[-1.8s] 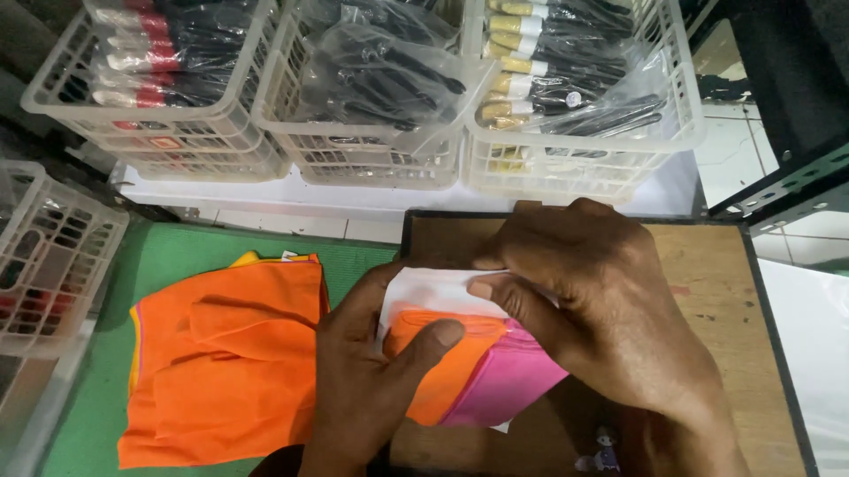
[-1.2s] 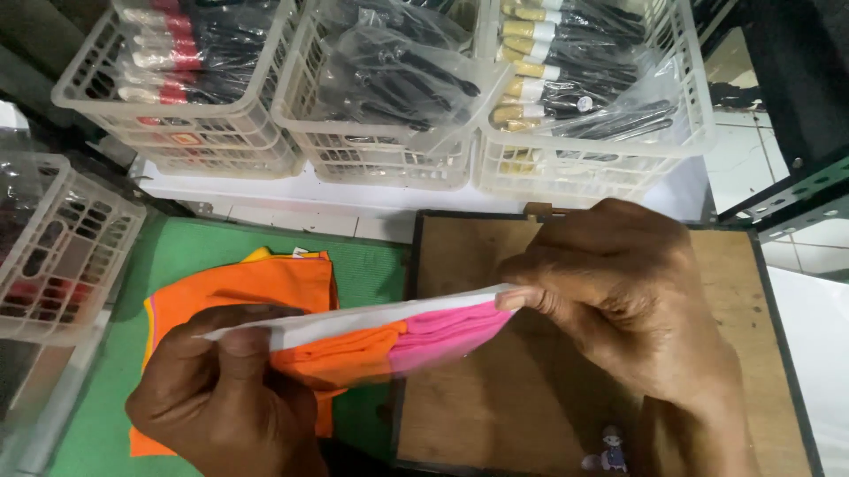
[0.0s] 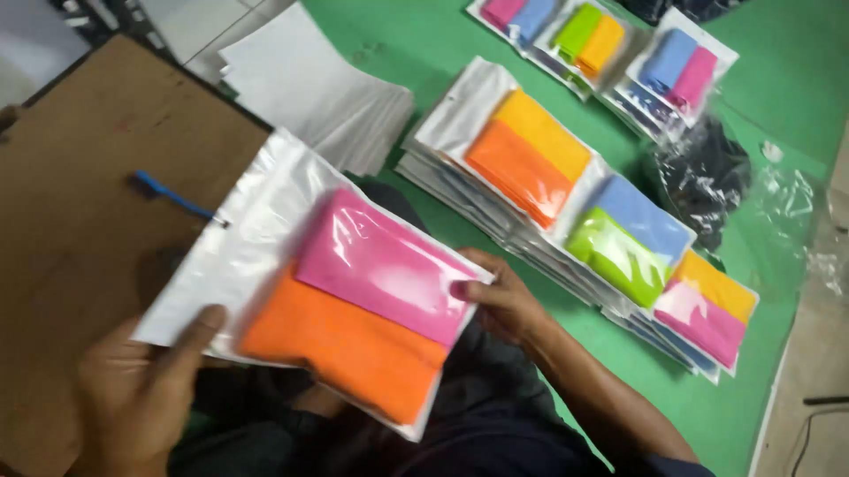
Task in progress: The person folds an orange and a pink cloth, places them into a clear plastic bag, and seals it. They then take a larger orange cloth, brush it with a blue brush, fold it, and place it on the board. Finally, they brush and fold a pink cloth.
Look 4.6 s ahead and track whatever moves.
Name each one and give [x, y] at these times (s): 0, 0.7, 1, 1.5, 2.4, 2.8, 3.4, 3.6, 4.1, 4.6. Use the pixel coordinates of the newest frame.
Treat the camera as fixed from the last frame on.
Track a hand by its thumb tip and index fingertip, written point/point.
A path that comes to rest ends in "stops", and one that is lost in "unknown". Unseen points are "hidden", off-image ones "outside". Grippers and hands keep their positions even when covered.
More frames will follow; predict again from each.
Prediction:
clear plastic bag with orange and pink cloths: [332, 291] [756, 324] [747, 310] [699, 313] hidden hidden hidden hidden hidden hidden
left hand: [205, 323]/[200, 318] [662, 343]/[662, 344] [646, 340]/[654, 315] [414, 310]/[421, 289] outside outside unknown
right hand: [460, 292]/[445, 268] [797, 360]/[805, 344] [803, 327]/[816, 309] [713, 312]/[700, 307] outside outside unknown

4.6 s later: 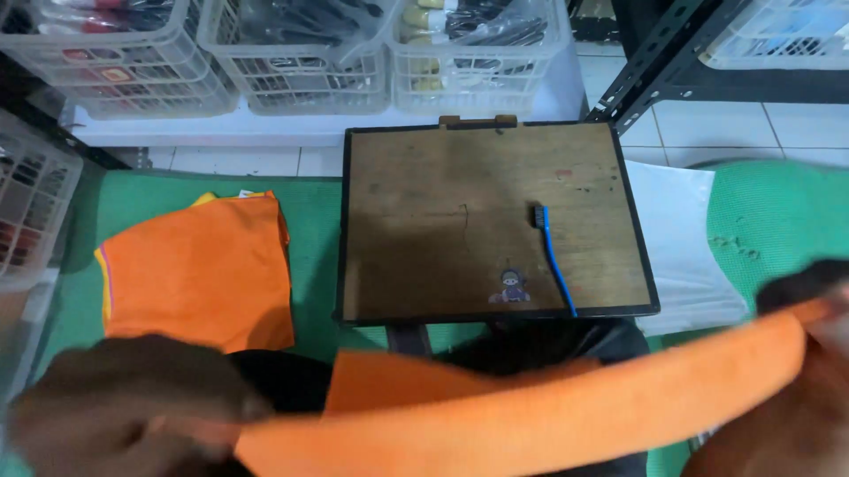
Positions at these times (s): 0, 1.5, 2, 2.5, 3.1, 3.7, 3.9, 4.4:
large orange cloth: [511, 417] [474, 225] [456, 239] stops
blue brush: [552, 258] hidden hidden [560, 191] [451, 183] [372, 184] [357, 175] [538, 160]
left hand: [260, 349]/[257, 325] [390, 213]/[376, 174] [387, 209]/[380, 178] [394, 207]/[382, 176] [389, 202]/[375, 165] [385, 201]/[364, 165] stops

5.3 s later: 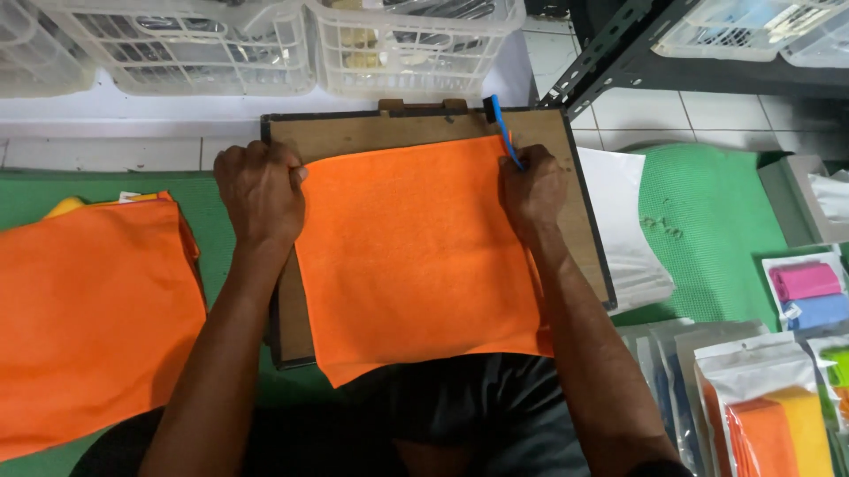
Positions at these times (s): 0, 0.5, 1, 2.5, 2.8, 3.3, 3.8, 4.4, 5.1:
large orange cloth: [418, 254] [427, 243] [427, 243] [427, 243] [427, 243] [427, 243] [427, 243] [427, 230] [416, 210]
blue brush: [507, 138] [469, 128] [545, 163] [477, 225] [444, 237] [523, 244] [617, 254] [511, 122] [519, 240]
left hand: [306, 169]/[293, 161] [329, 174]/[313, 133] [337, 222]/[323, 180] [336, 225]/[320, 183] [338, 225]/[320, 184] [339, 220]/[320, 180] [333, 220]/[319, 182] [291, 125]/[301, 125] [361, 264]/[347, 217]
right hand: [504, 161]/[518, 160] [474, 165]/[478, 142] [539, 185]/[538, 159] [495, 264]/[487, 251] [482, 278]/[466, 254] [529, 290]/[526, 263] [618, 275]/[617, 255] [524, 148]/[522, 151] [534, 284]/[526, 276]

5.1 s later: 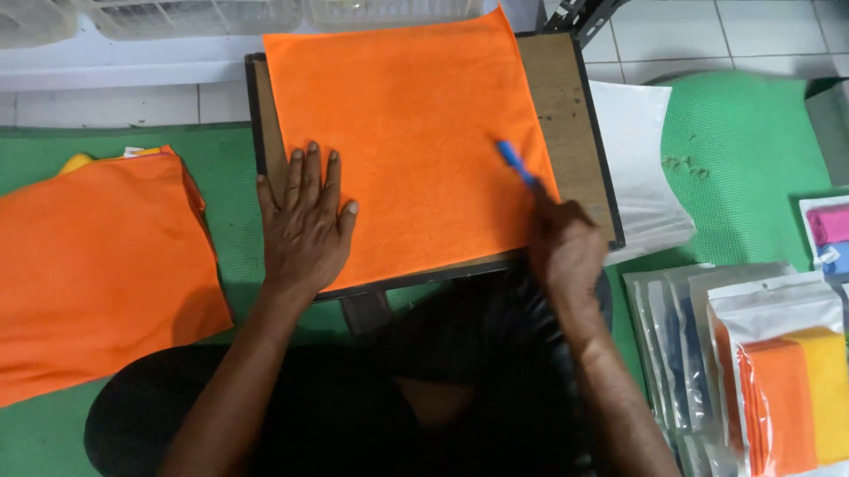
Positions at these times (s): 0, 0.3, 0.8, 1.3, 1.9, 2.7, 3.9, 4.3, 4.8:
blue brush: [524, 172] [432, 210] [488, 230] [508, 235] [396, 256] [355, 221] [339, 234] [279, 19] [357, 193]
left hand: [352, 202]/[336, 152] [356, 199]/[338, 154] [354, 198]/[333, 151] [353, 197]/[333, 151] [353, 197]/[332, 150] [332, 301]/[331, 244] [312, 304]/[315, 264] [316, 313]/[318, 272] [352, 197]/[325, 143]
right hand: [539, 219]/[531, 211] [457, 253]/[460, 235] [515, 269]/[511, 237] [534, 280]/[524, 248] [439, 294]/[420, 261] [410, 225]/[379, 216] [378, 228]/[347, 213] [326, 41]/[329, 30] [391, 233]/[400, 199]

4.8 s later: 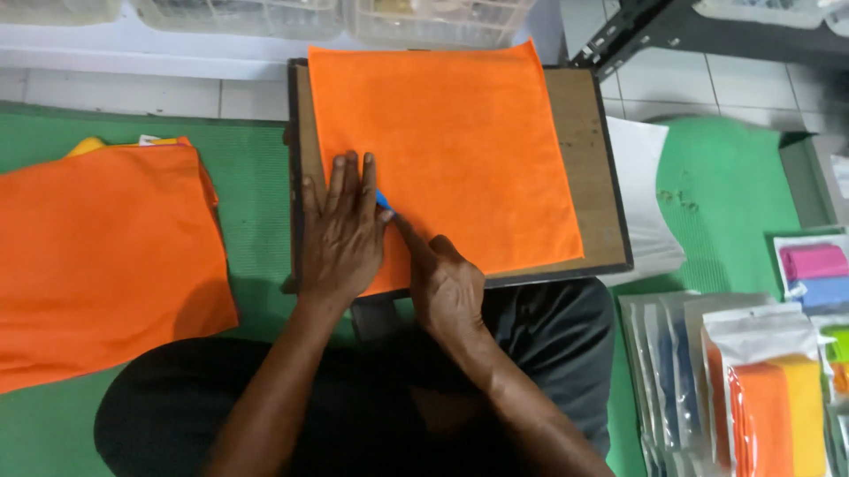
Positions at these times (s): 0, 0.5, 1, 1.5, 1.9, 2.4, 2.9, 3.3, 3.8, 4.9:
blue brush: [390, 209] [444, 240] [501, 241] [558, 214] [537, 186] [483, 157] [459, 127] [530, 115] [570, 84] [589, 192]
left hand: [383, 213]/[365, 158] [393, 209]/[371, 160] [390, 208]/[368, 159] [387, 204]/[367, 159] [390, 181]/[366, 133] [391, 184]/[368, 135] [394, 188]/[370, 136] [402, 185]/[372, 135] [405, 185]/[374, 130] [381, 310]/[396, 264]
right hand: [421, 251]/[431, 219] [481, 290]/[473, 271] [523, 293]/[513, 260] [560, 267]/[557, 244] [562, 234]/[555, 226] [519, 204]/[495, 194] [506, 175]/[476, 173] [532, 165]/[541, 125] [570, 134]/[566, 96] [605, 221]/[601, 214]

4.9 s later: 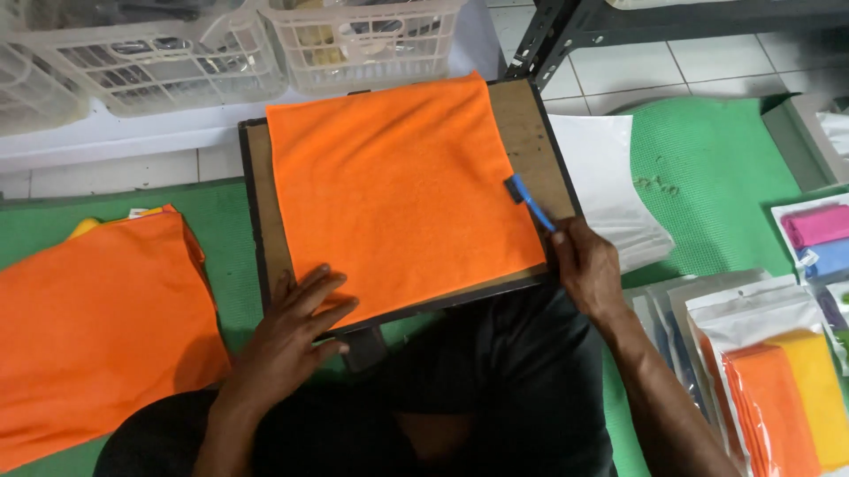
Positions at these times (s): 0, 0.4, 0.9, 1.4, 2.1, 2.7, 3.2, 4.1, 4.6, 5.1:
large orange cloth: [401, 199] [408, 211] [427, 205] [440, 291] [408, 231] [413, 235] [413, 235] [413, 235] [413, 235] [424, 234]
blue brush: [537, 212] [529, 260] [573, 202] [745, 39] [503, 100] [343, 190] [344, 199] [512, 175] [570, 193] [502, 114]
left hand: [345, 351]/[354, 306] [329, 335]/[333, 321] [276, 318]/[272, 305] [140, 192]/[123, 161] [291, 185]/[287, 152] [324, 209]/[300, 173] [325, 211]/[300, 173] [323, 208]/[300, 171] [324, 210]/[303, 173] [313, 168]/[301, 167]
right hand: [556, 238]/[553, 231] [540, 281]/[538, 267] [575, 237]/[575, 230] [692, 106]/[688, 105] [505, 129]/[505, 129] [386, 220]/[376, 210] [377, 231]/[373, 225] [520, 217]/[501, 207] [563, 227]/[566, 201] [510, 138]/[516, 138]

